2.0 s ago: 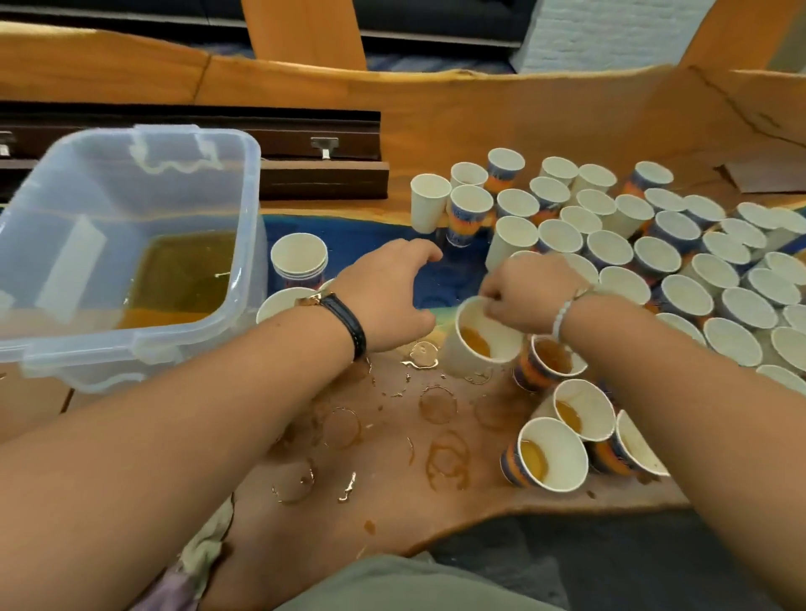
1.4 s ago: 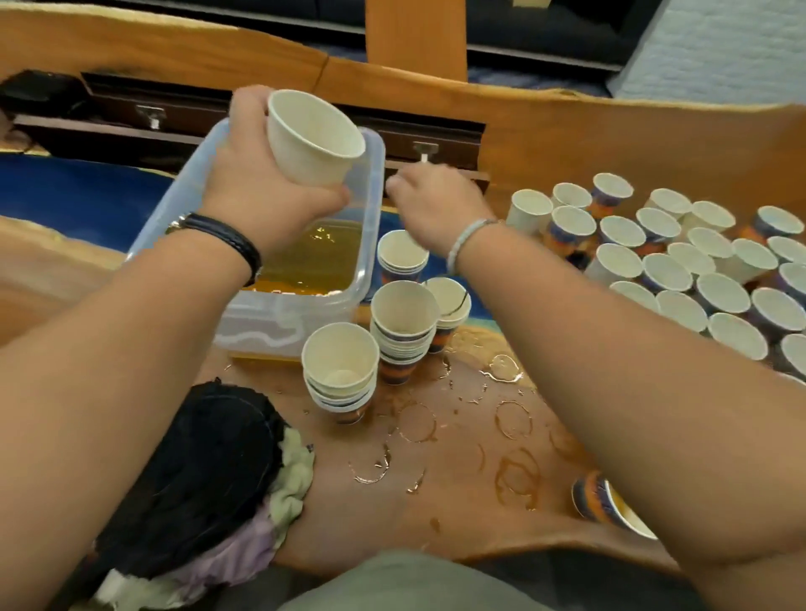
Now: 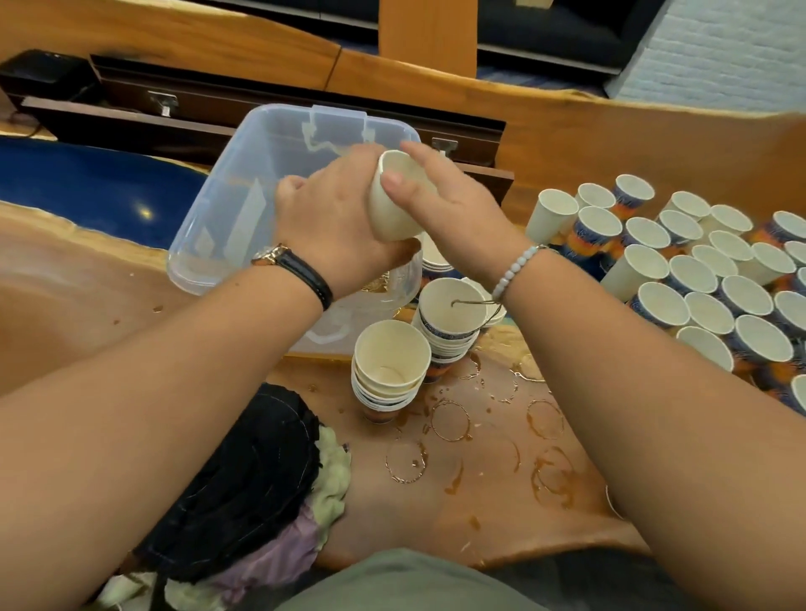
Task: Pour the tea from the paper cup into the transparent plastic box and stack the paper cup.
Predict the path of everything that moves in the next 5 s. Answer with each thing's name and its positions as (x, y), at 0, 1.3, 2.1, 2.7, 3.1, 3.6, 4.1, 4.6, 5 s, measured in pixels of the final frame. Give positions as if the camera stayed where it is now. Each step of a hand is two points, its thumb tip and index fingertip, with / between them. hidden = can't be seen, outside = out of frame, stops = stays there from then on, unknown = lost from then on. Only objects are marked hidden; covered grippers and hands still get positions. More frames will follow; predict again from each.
white paper cup: (397, 196) (451, 315) (451, 315) (451, 315) (451, 315) (451, 315) (451, 315) hidden hidden
blue and orange paper cup: (690, 493) (690, 493) (682, 500) (565, 216) (321, 188) (315, 245) (391, 199) (464, 275) (450, 311)
left hand: (418, 224)/(394, 161) (374, 234)/(353, 204) (633, 408)/(654, 369) (561, 271)/(532, 168) (335, 240)/(307, 158) (290, 266)/(294, 217) (426, 251)/(393, 163) (435, 227)/(431, 204) (431, 238)/(426, 210)
right hand: (382, 173)/(399, 136) (380, 372)/(381, 308) (665, 436)/(654, 426) (603, 134)/(575, 185) (376, 234)/(387, 218) (379, 235)/(387, 212) (413, 184)/(407, 193) (480, 270)/(482, 272) (477, 311)/(469, 283)

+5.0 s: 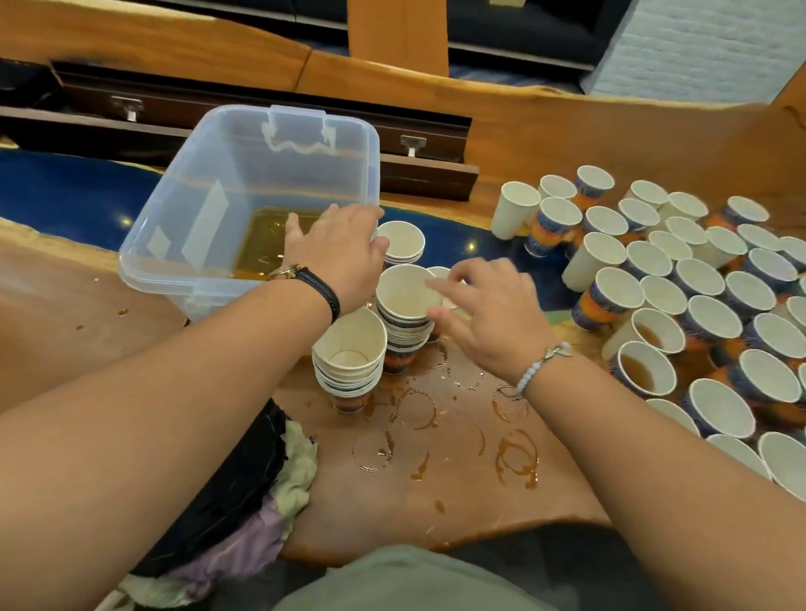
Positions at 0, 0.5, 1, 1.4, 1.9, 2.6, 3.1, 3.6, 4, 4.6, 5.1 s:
blue and orange paper cup: (642, 372) (626, 374) (581, 335) (460, 190) (273, 161) (262, 227) (291, 218) (463, 172) (458, 260) (453, 287) (453, 287)
blue and orange paper cup: (607, 297) (607, 297) (607, 297) (607, 297) (607, 297) (607, 297) (607, 297) (607, 297) (607, 297) (607, 297) (566, 268)
left hand: (383, 230)/(379, 203) (548, 257)/(545, 229) (545, 284)/(546, 224) (495, 241)/(461, 162) (311, 186)/(271, 115) (269, 265)/(267, 211) (288, 258)/(281, 206) (441, 179)/(417, 121) (424, 213)/(411, 178) (430, 212)/(414, 181) (429, 203)/(414, 169)
right hand: (427, 298)/(422, 273) (617, 374)/(638, 379) (589, 324)/(594, 326) (484, 166)/(495, 168) (335, 200)/(353, 184) (347, 212)/(358, 180) (343, 205)/(356, 181) (479, 190)/(485, 186) (467, 262)/(462, 254) (547, 279)/(552, 253) (592, 263)/(589, 264)

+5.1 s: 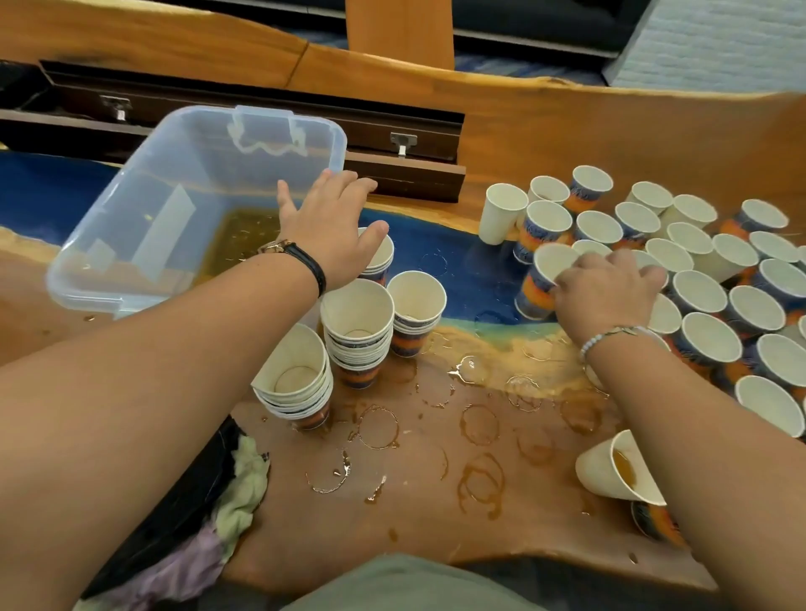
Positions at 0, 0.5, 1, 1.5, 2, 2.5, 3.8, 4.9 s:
blue and orange paper cup: (544, 281) (308, 147) (214, 229) (248, 216) (407, 183) (412, 282) (401, 288) (401, 288)
white paper cup: (629, 346) (629, 346) (629, 346) (629, 346) (629, 346) (629, 346) (627, 354) (341, 133)
left hand: (385, 212)/(373, 176) (340, 188)/(295, 118) (211, 252)/(214, 199) (224, 222)/(223, 178) (364, 166)/(366, 109) (380, 231)/(386, 186) (520, 219)/(512, 166) (396, 195)/(353, 123)
right hand: (569, 277)/(568, 277) (312, 138)/(313, 104) (296, 226)/(310, 194) (290, 224)/(306, 194) (421, 191)/(431, 189) (425, 295)/(421, 283) (628, 359)/(631, 348) (361, 112)/(374, 101)

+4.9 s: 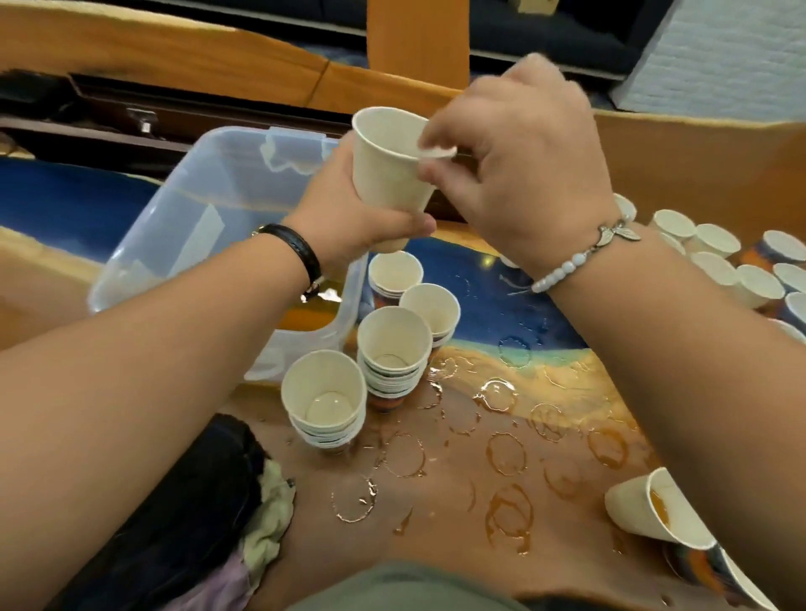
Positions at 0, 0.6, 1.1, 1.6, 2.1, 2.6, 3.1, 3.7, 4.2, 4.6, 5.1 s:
white paper cup: (395, 170) (235, 231) (250, 270) (386, 154) (393, 251) (389, 269) (395, 273) stops
white paper cup: (656, 509) (656, 509) (656, 509) (656, 509) (656, 509) (656, 509) (656, 509) (635, 471) (515, 218) (286, 185) (272, 273)
left hand: (443, 230)/(396, 155) (258, 280)/(242, 218) (223, 299)/(229, 254) (403, 215)/(375, 147) (392, 223)/(382, 194) (396, 228)/(384, 193) (566, 288)/(559, 256) (609, 361)/(630, 326) (553, 290)/(522, 184) (314, 225)/(276, 162) (258, 313)/(251, 269)
right hand: (420, 153)/(429, 141) (325, 233)/(343, 216) (328, 232)/(343, 214) (435, 134)/(434, 135) (410, 237)/(409, 236) (400, 260)/(400, 256) (621, 396)/(589, 382) (659, 428)/(649, 430) (546, 179)/(542, 185) (346, 223)/(356, 222) (337, 237)/(350, 208)

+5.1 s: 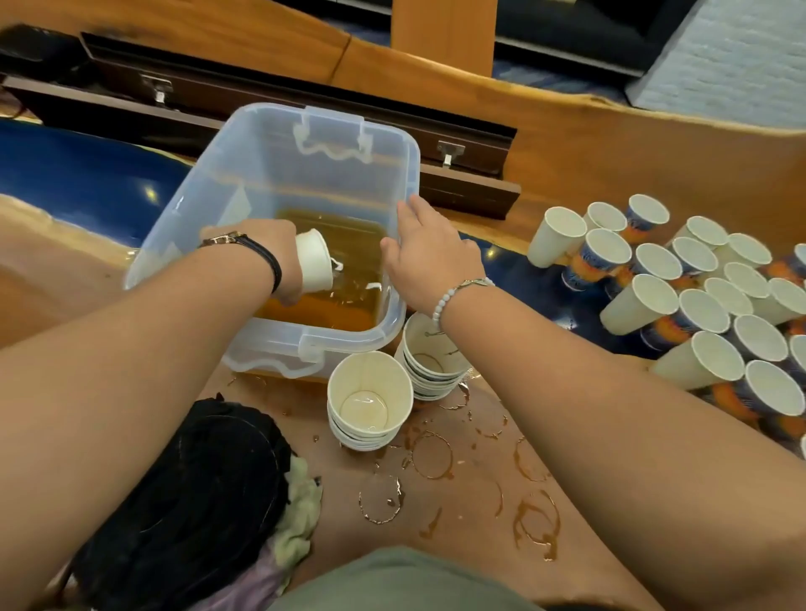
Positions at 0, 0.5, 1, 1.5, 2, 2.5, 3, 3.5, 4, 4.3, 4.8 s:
white paper cup: (307, 262) (317, 268) (490, 198) (489, 279) (471, 308) (477, 317) stops
blue and orange paper cup: outside outside outside outside outside outside outside outside (438, 148) (318, 190) (317, 239)
left hand: (293, 304)/(288, 257) (295, 302)/(289, 261) (472, 237)/(444, 148) (461, 254)/(457, 206) (454, 249)/(453, 214) (596, 246)/(597, 199) (732, 434)/(741, 401) (709, 484)/(733, 378) (449, 191)/(393, 98) (330, 232)/(308, 164) (306, 267)/(300, 215)
right hand: (385, 230)/(396, 199) (382, 232)/(396, 202) (513, 188)/(517, 197) (505, 293)/(503, 288) (485, 326)/(462, 308) (698, 412)/(663, 394) (749, 525)/(721, 505) (725, 360)/(718, 361) (491, 184)/(483, 203) (353, 235)/(384, 205) (361, 236)/(388, 196)

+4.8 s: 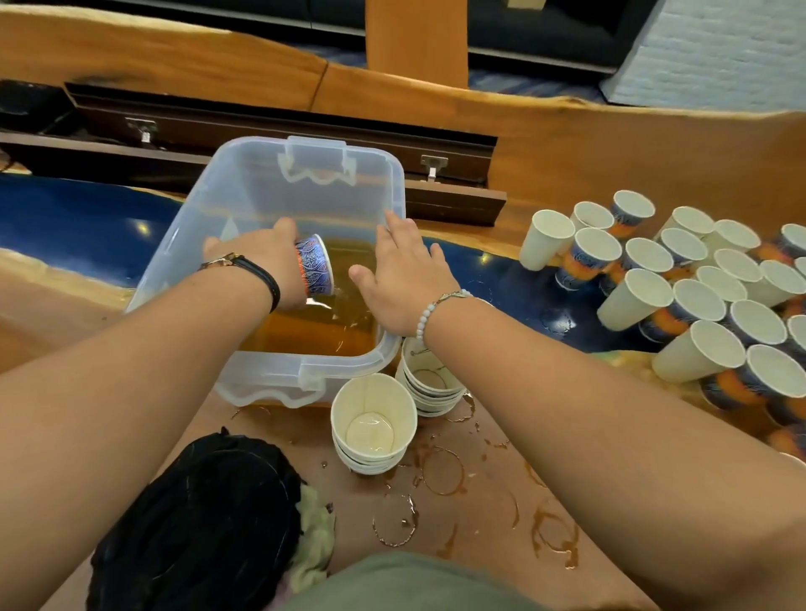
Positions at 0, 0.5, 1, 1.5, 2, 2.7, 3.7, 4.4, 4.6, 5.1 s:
blue and orange paper cup: (309, 267) (322, 263) (496, 196) (451, 241) (443, 241) (453, 256) hidden (482, 268) (482, 268) hidden
blue and orange paper cup: (795, 495) (795, 495) (795, 495) (795, 495) (795, 495) (795, 495) (795, 495) (767, 455) (725, 346) (399, 194)
left hand: (301, 293)/(291, 243) (325, 304)/(299, 242) (448, 190)/(424, 156) (438, 230)/(432, 203) (440, 228)/(431, 201) (439, 229)/(430, 203) (613, 257)/(607, 209) (710, 419)/(707, 363) (695, 390)/(682, 296) (432, 222)/(385, 150)
right hand: (353, 259)/(376, 217) (347, 260)/(366, 228) (520, 175)/(519, 180) (456, 235)/(453, 230) (444, 249)/(444, 244) (454, 268)/(455, 250) (634, 359)/(630, 338) (734, 444)/(740, 431) (700, 340)/(688, 330) (417, 209)/(411, 177)

